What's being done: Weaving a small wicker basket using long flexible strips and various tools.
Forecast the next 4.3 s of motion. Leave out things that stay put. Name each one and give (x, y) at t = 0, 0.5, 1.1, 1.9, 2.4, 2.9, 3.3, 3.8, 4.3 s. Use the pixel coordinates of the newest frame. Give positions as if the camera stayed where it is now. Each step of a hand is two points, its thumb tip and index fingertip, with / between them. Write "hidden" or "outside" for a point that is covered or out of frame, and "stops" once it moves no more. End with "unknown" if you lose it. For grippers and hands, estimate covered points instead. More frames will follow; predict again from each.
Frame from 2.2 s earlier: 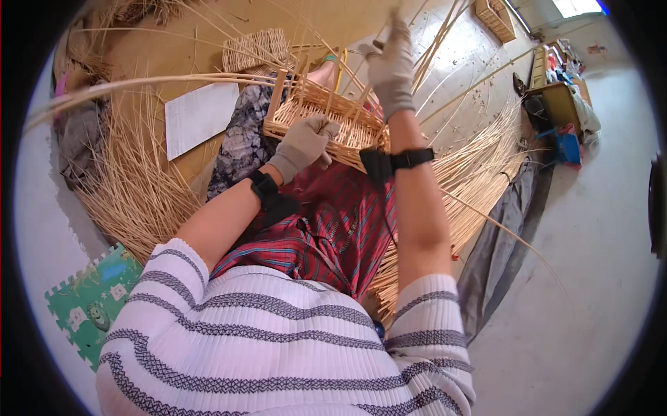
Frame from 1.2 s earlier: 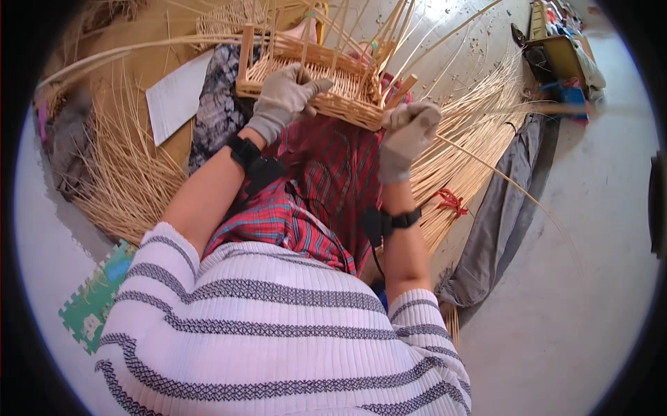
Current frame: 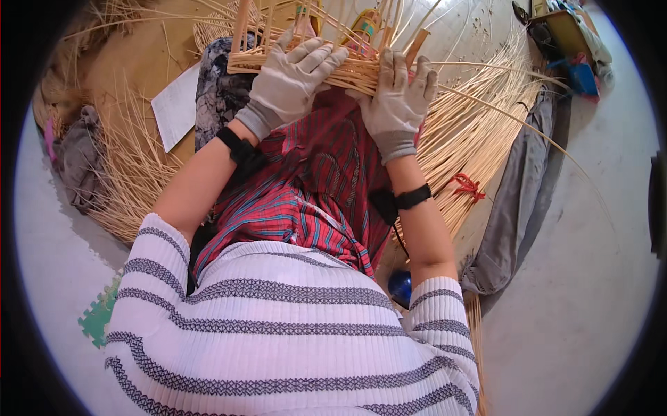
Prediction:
partly woven wicker basket: (323, 57) (315, 64) (305, 72) (304, 72) (304, 72) (304, 72) (304, 72) (312, 70) (307, 75)
long wicker strip: (485, 66) (469, 86) (472, 76) (484, 81) (484, 81) (484, 81) (484, 81) (462, 81) (455, 76)
long wicker strip: hidden hidden hidden hidden hidden (450, 103) (537, 139) (519, 218) (450, 130)
left hand: (321, 79)/(344, 53) (306, 92)/(324, 68) (306, 121)/(322, 113) (309, 133)/(324, 131) (314, 140)/(330, 138) (308, 137)/(322, 134) (323, 136)/(339, 134) (228, 33)/(239, 34) (223, 41)/(246, 51)
right hand: (352, 87)/(389, 51) (393, 128)/(405, 114) (386, 136)/(392, 132) (410, 174)/(412, 176) (396, 150)/(402, 150) (403, 126)/(407, 128) (482, 165)/(482, 163) (573, 256)/(571, 245) (436, 122)/(436, 114)

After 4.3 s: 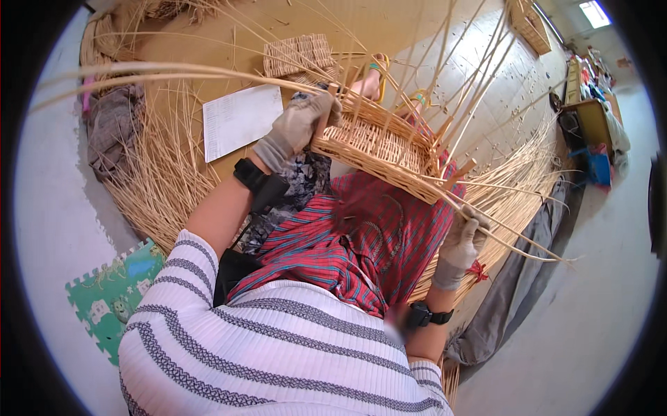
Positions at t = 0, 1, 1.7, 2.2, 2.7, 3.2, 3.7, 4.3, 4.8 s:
partly woven wicker basket: (375, 146) (383, 148) (383, 146) (381, 140) (385, 145) (388, 148) (381, 142) (377, 152) (389, 147)
long wicker strip: (485, 231) (478, 226) (394, 68) (389, 61) (492, 233) (482, 238) (456, 104) (524, 217) (509, 205)
left hand: (321, 92)/(335, 109) (356, 161)/(355, 139) (356, 136)/(357, 144) (357, 130)/(357, 141) (366, 147)/(353, 142) (359, 132)/(353, 123) (407, 156)/(400, 156) (430, 151)/(419, 126) (393, 154)/(420, 140)
right hand: (476, 223)/(478, 216) (453, 211)/(453, 207) (388, 43)/(389, 13) (399, 43)/(409, 2) (466, 212)/(456, 204) (468, 200)/(459, 202) (462, 113)/(468, 93) (486, 210)/(480, 193) (400, 181)/(420, 155)

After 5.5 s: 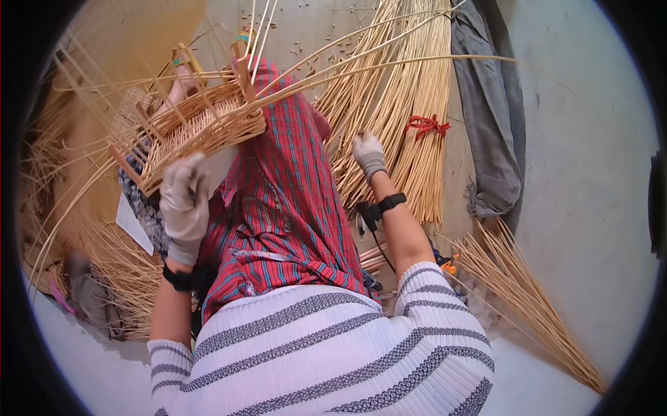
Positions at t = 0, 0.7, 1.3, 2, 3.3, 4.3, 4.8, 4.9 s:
long wicker strip: hidden (371, 118) (327, 120) (303, 140) (313, 143) (315, 144) (320, 145) (315, 143)
red-handled cutters: hidden hidden hidden (338, 216) (337, 151) (354, 152) (354, 153) (344, 166)
left hand: (204, 177)/(200, 155) (245, 200)/(251, 189) (284, 198)/(291, 196) (237, 236)/(243, 218) (235, 244)/(244, 229) (239, 252)/(248, 231) stops
right hand: (351, 132)/(352, 125) (351, 155)/(354, 147) (284, 236)/(286, 227) (330, 221)/(360, 209) (326, 138)/(318, 145) (336, 140)/(329, 141) (332, 155)/(329, 159) (331, 168)/(330, 170)

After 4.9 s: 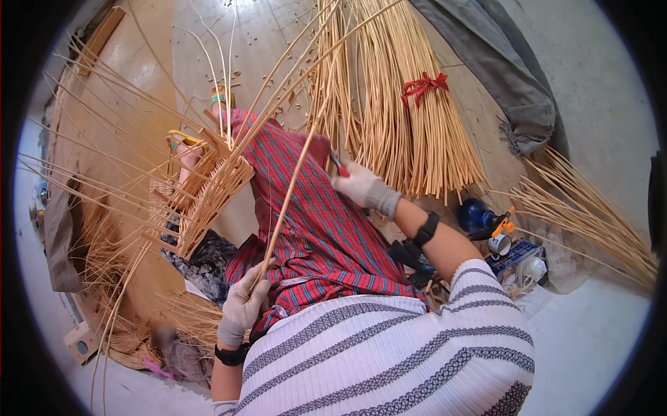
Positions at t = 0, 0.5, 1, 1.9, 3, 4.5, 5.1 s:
long wicker strip: (300, 161) (277, 165) (267, 244) (252, 344) (246, 158) (100, 176) (255, 136)
red-handled cutters: (340, 168) (414, 239) hidden hidden hidden hidden hidden
left hand: (266, 280)/(271, 262) (255, 275)/(266, 267) (171, 275)/(162, 270) (188, 255)/(179, 245) (176, 231)/(184, 229) (198, 226)/(186, 224) (172, 235)/(167, 237)
right hand: (335, 174)/(339, 176) (379, 198)/(387, 191) (206, 255)/(206, 275) (216, 332)/(211, 329) (235, 176)/(245, 167) (110, 201)/(110, 191) (248, 139)/(244, 146)

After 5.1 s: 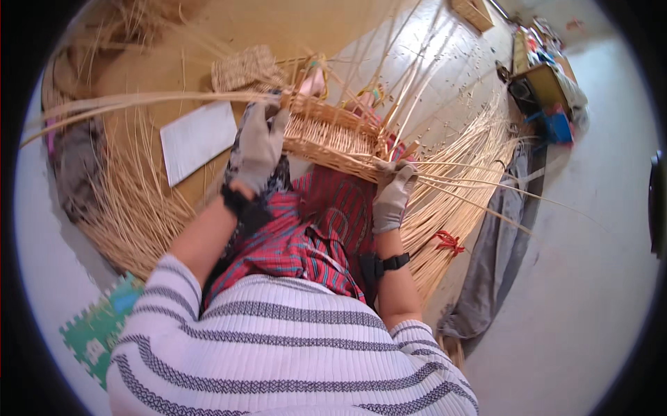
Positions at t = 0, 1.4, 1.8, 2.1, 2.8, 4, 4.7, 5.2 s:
partly woven wicker basket: (333, 137) (335, 138) (328, 135) (326, 136) (331, 139) (333, 140) (325, 140) (345, 112)
long wicker strip: (438, 185) (448, 187) (413, 137) (442, 130) (418, 159) (453, 164) (450, 166) hidden
left hand: (296, 117)/(284, 108) (338, 133)/(334, 121) (375, 152)/(366, 155) (379, 147)/(369, 153) (372, 173)/(401, 144) (386, 119)/(383, 113) (407, 126)/(412, 112) (385, 145)/(412, 108)
right hand: (412, 168)/(401, 164) (442, 181)/(442, 175) (420, 130)/(425, 127) (467, 111)/(468, 107) (448, 153)/(446, 151) (376, 144)/(397, 147) (386, 143)/(394, 142) (397, 161)/(425, 143)

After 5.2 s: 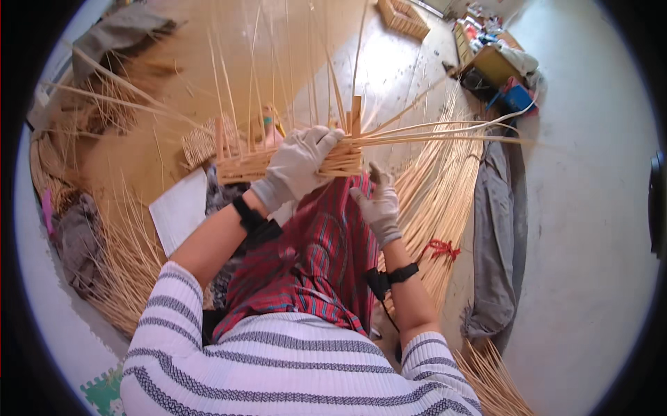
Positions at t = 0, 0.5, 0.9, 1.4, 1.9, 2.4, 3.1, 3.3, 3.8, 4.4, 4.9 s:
partly woven wicker basket: (287, 156) (380, 66) (366, 76) (313, 143) (320, 148) (320, 135) (301, 179) (304, 177) (306, 177) (301, 172) (310, 181)
long wicker strip: hidden hidden hidden hidden hidden hidden (426, 135) (441, 177) (357, 115) (306, 107) (373, 132)
left hand: (331, 174)/(341, 134) (352, 133)/outside (315, 123)/(288, 25) (280, 136)/(274, 132) (287, 134)/(288, 120) (291, 127)/(288, 123) (263, 199)/(259, 179) (268, 196)/(267, 165) (292, 161)/(285, 165) (288, 158)/(285, 165) (290, 162)/(279, 167)
right hand: (354, 186)/(373, 161) (419, 93)/(492, 21) (421, 115)/(447, 59) (339, 133)/(352, 108) (360, 132)/(371, 136) (366, 113)/(376, 118) (363, 150)/(368, 138) (363, 163)/(367, 156) (329, 122)/(333, 108) (286, 103)/(289, 86) (341, 157)/(339, 151)

